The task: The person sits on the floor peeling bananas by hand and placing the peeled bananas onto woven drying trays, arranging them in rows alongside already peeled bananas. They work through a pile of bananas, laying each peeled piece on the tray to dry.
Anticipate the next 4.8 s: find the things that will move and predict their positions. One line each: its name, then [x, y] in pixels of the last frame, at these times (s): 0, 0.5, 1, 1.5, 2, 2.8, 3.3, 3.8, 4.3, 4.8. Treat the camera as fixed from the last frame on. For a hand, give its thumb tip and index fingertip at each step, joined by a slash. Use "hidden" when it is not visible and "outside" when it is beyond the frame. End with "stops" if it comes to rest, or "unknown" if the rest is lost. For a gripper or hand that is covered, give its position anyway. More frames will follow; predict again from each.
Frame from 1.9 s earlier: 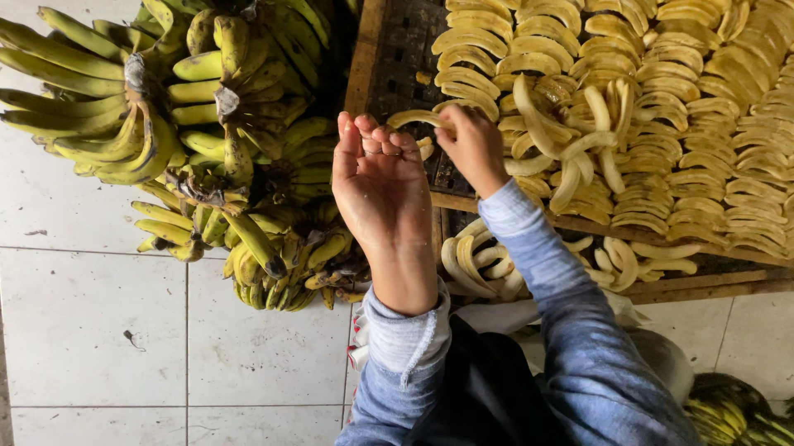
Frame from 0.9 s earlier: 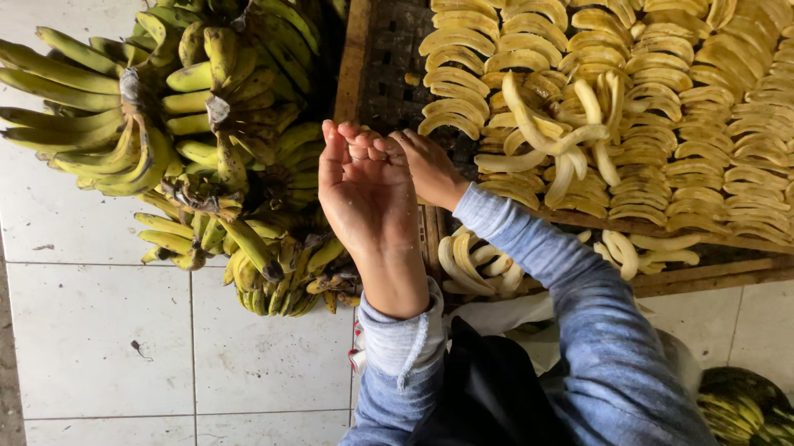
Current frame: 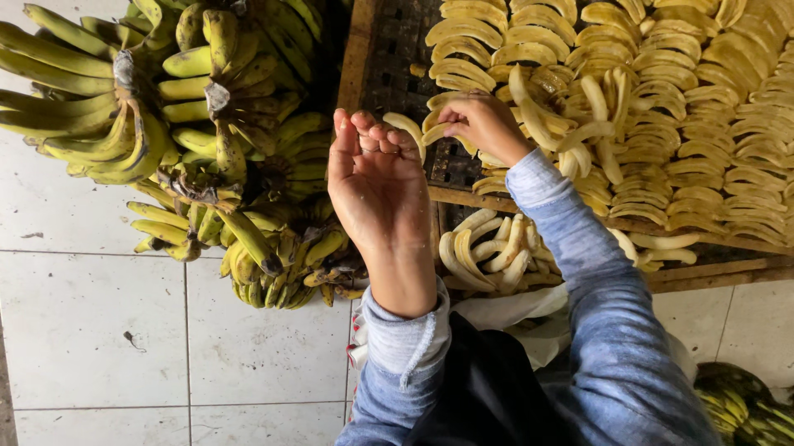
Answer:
peeled banana slice: [408, 126] [408, 126] [435, 143] [456, 156] [460, 175] [450, 175] stops
pale peeled banana piece: [525, 156] [525, 156] [525, 156] [525, 156] [525, 156] [504, 160] [509, 142] [442, 154] [453, 162] [453, 162]
left hand: [339, 130]/[338, 115] [342, 127]/[342, 114] [336, 128]/[335, 115] [339, 131]/[339, 115] [346, 129]/[348, 115] [360, 127]/[360, 113] [354, 127]/[356, 115] [349, 131]/[349, 117] [352, 129]/[353, 116] [358, 129]/[357, 115]
right hand: [445, 132]/[447, 119] [457, 145]/[465, 124] [400, 130]/[401, 122] [476, 172]/[480, 164] [471, 187]/[479, 180] [514, 174]/[517, 155] [507, 150]/[508, 141] [432, 161]/[429, 149] [482, 125]/[486, 120] [491, 170]/[503, 142]

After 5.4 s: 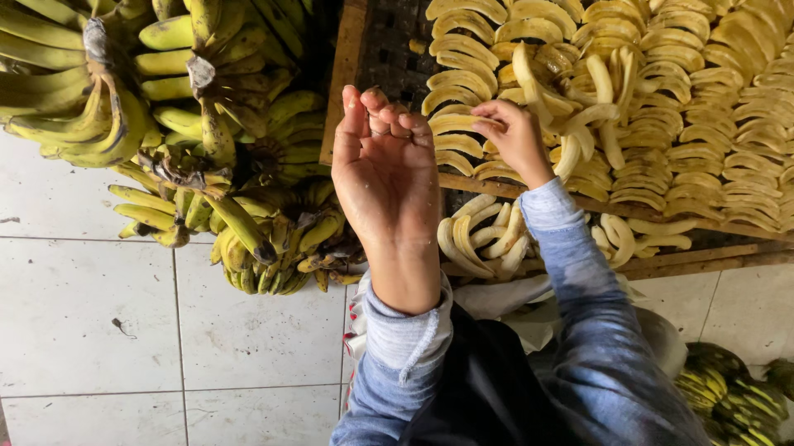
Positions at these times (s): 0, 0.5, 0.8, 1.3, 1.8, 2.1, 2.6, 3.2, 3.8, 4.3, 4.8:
white plastic sack: [511, 304] [511, 304] [511, 304] [511, 304] [511, 304] [511, 304] [511, 304] [511, 304] [499, 315] [488, 310] [492, 310]
left hand: [346, 110]/[346, 92] [346, 109]/[346, 93] [344, 109]/[345, 94] [334, 110]/[334, 96] [263, 130]/[254, 113] [270, 127]/[261, 111] [346, 94]/[359, 66] [592, 163]/[581, 140] [518, 198]/[525, 176] [511, 114]/[522, 97] [501, 163]/[514, 139]
right hand: [471, 123]/[473, 111] [464, 120]/[470, 112] [446, 120]/[453, 101] [493, 83]/[495, 81] [538, 126]/[546, 96] [543, 110]/[551, 93] [610, 135]/[615, 126] [545, 244]/[546, 219] [521, 307]/[514, 300] [498, 359]/[480, 329] [490, 327]/[492, 309]

